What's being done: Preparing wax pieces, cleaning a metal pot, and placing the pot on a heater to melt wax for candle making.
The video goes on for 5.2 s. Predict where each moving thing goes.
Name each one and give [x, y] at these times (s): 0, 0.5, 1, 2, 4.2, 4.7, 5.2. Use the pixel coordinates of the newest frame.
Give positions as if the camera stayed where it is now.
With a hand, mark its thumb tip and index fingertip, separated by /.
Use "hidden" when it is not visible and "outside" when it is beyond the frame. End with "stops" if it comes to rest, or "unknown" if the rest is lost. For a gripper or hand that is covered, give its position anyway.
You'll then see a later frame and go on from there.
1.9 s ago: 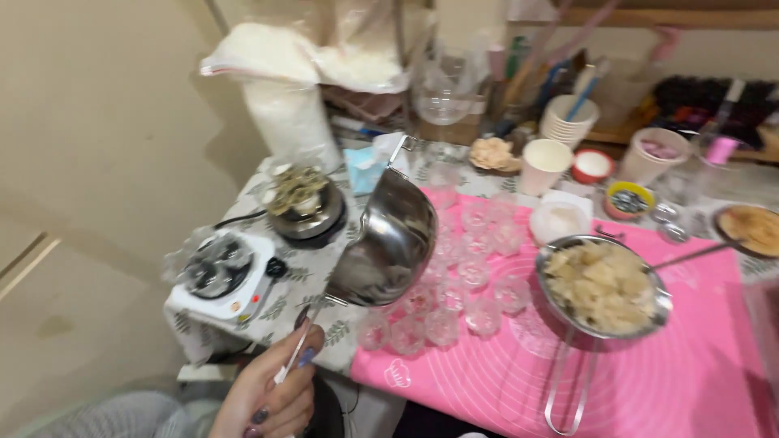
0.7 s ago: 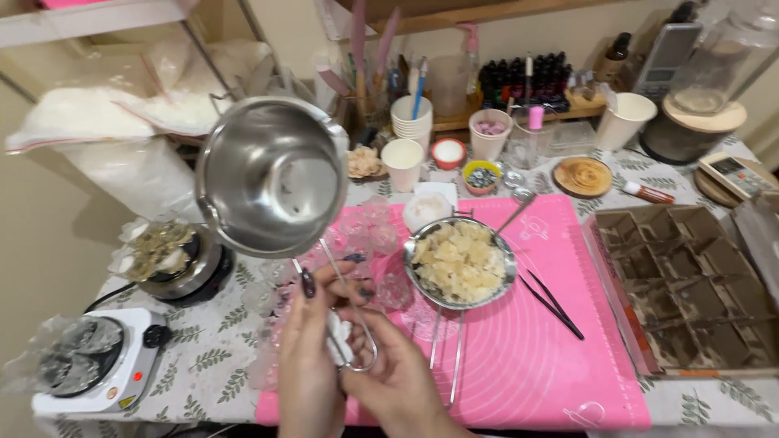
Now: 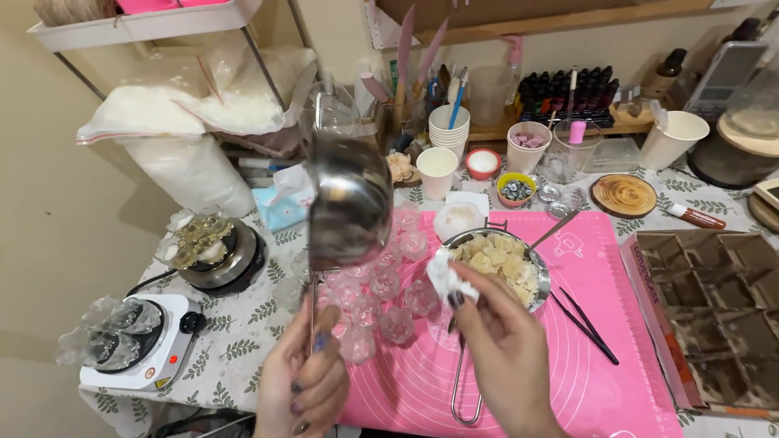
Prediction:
steel pouring pot with long handle: [348, 201] [392, 249] [366, 225] [383, 210] hidden [342, 270] [267, 278]
crumpled white tissue: [448, 277] [454, 270] [461, 262] [432, 183] outside outside hidden
left hand: [303, 301]/[323, 324] [346, 356]/[341, 405] [356, 334]/[348, 392] [360, 308]/[357, 347] unknown
right hand: [460, 306]/[461, 260] [438, 309]/[445, 283] [465, 281]/[465, 248] [448, 203]/[438, 169] outside outside [507, 345]/[496, 320]

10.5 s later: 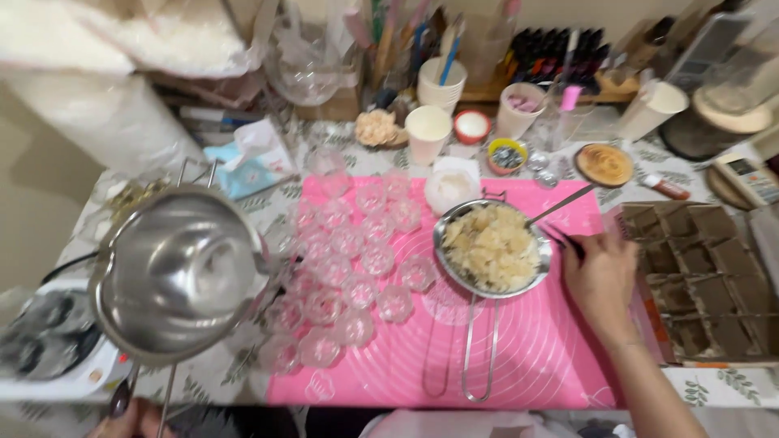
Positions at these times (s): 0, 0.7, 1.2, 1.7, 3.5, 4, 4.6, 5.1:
steel pouring pot with long handle: [178, 275] [100, 314] [113, 330] [84, 341] hidden hidden [290, 286] [230, 224]
black tweezers: hidden [271, 295] [271, 295] [248, 301] [139, 155] [150, 155] [156, 150] [194, 152]
small flower-shaped glass cup: hidden hidden hidden hidden [155, 179] [155, 179] [154, 182] [166, 198]
left hand: [118, 379]/[156, 410] outside outside outside unknown
right hand: [567, 250]/[573, 238] [275, 281]/[240, 258] [262, 287]/[246, 270] [258, 303]/[245, 304] [138, 145]/[143, 144] [147, 139]/[155, 140] [156, 134]/[162, 137] [203, 149]/[194, 140]

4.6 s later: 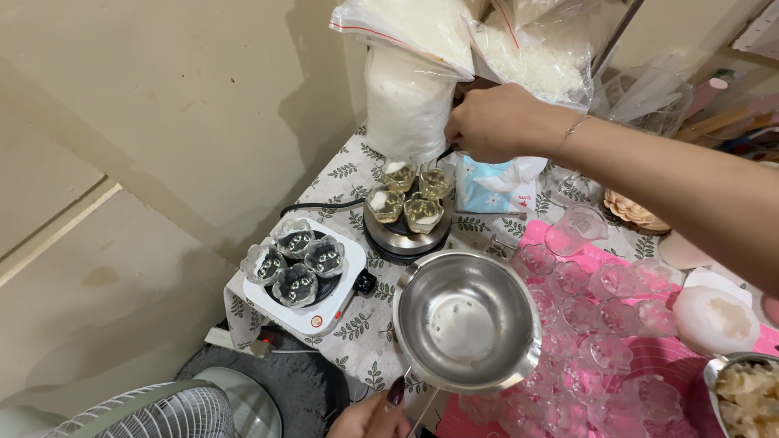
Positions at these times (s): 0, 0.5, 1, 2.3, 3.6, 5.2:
steel pouring pot with long handle: [466, 321] [510, 271] [534, 276] [564, 283] [589, 321] [663, 352]
black tweezers: [447, 152] [527, 192] [589, 242] [636, 243] [682, 295] outside
small flower-shaped glass cup: [435, 183] [484, 225] [540, 255] [579, 247] [630, 304] outside
left hand: [395, 393]/[403, 419] [437, 357]/[450, 388] [463, 362]/[474, 394] [470, 369]/[486, 413] [487, 398]/outside [570, 424]/outside
right hand: [466, 144]/[461, 145] [555, 201]/[540, 184] [622, 265]/[612, 244] [652, 265]/[659, 252] [721, 327]/[728, 317] outside

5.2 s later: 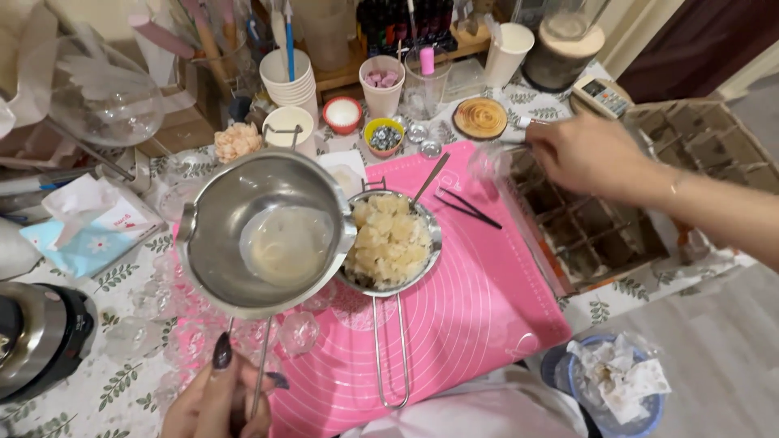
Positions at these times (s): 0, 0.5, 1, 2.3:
black tweezers: [516, 146] [498, 93] [478, 202] [467, 239]
small flower-shaped glass cup: [489, 163] [481, 114] [481, 105] [481, 105]
metal spoon: [430, 179] [430, 179] [430, 179] [405, 195]
right hand: [537, 152]/[528, 142] [521, 91]/[515, 90] [485, 209]/[493, 204] [468, 205]/[451, 196]

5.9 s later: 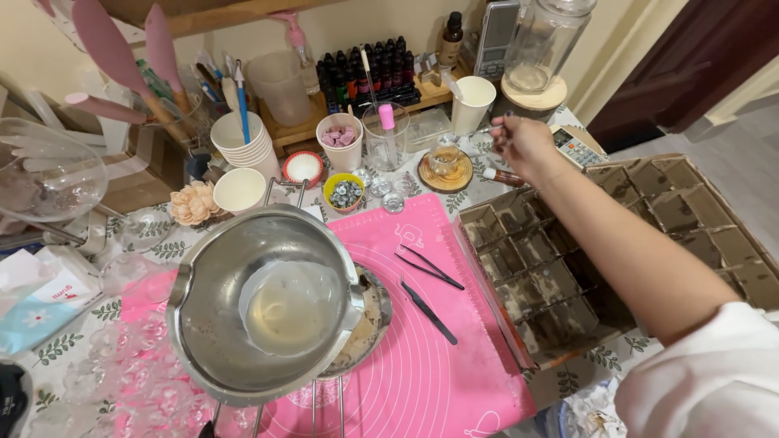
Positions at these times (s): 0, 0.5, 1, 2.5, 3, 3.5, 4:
steel pouring pot with long handle: hidden hidden [297, 279] [157, 390] [149, 394] [139, 397] [122, 383]
metal spoon: [472, 134] [468, 142] [451, 168] [215, 392] [190, 407] [191, 364] [175, 352]
right hand: [505, 120]/[494, 124] [505, 125]/[493, 134] [481, 121]/[458, 123] [295, 375]/[258, 372] [262, 379]/[224, 382] [223, 319]/[214, 318] [207, 309]/[196, 311]

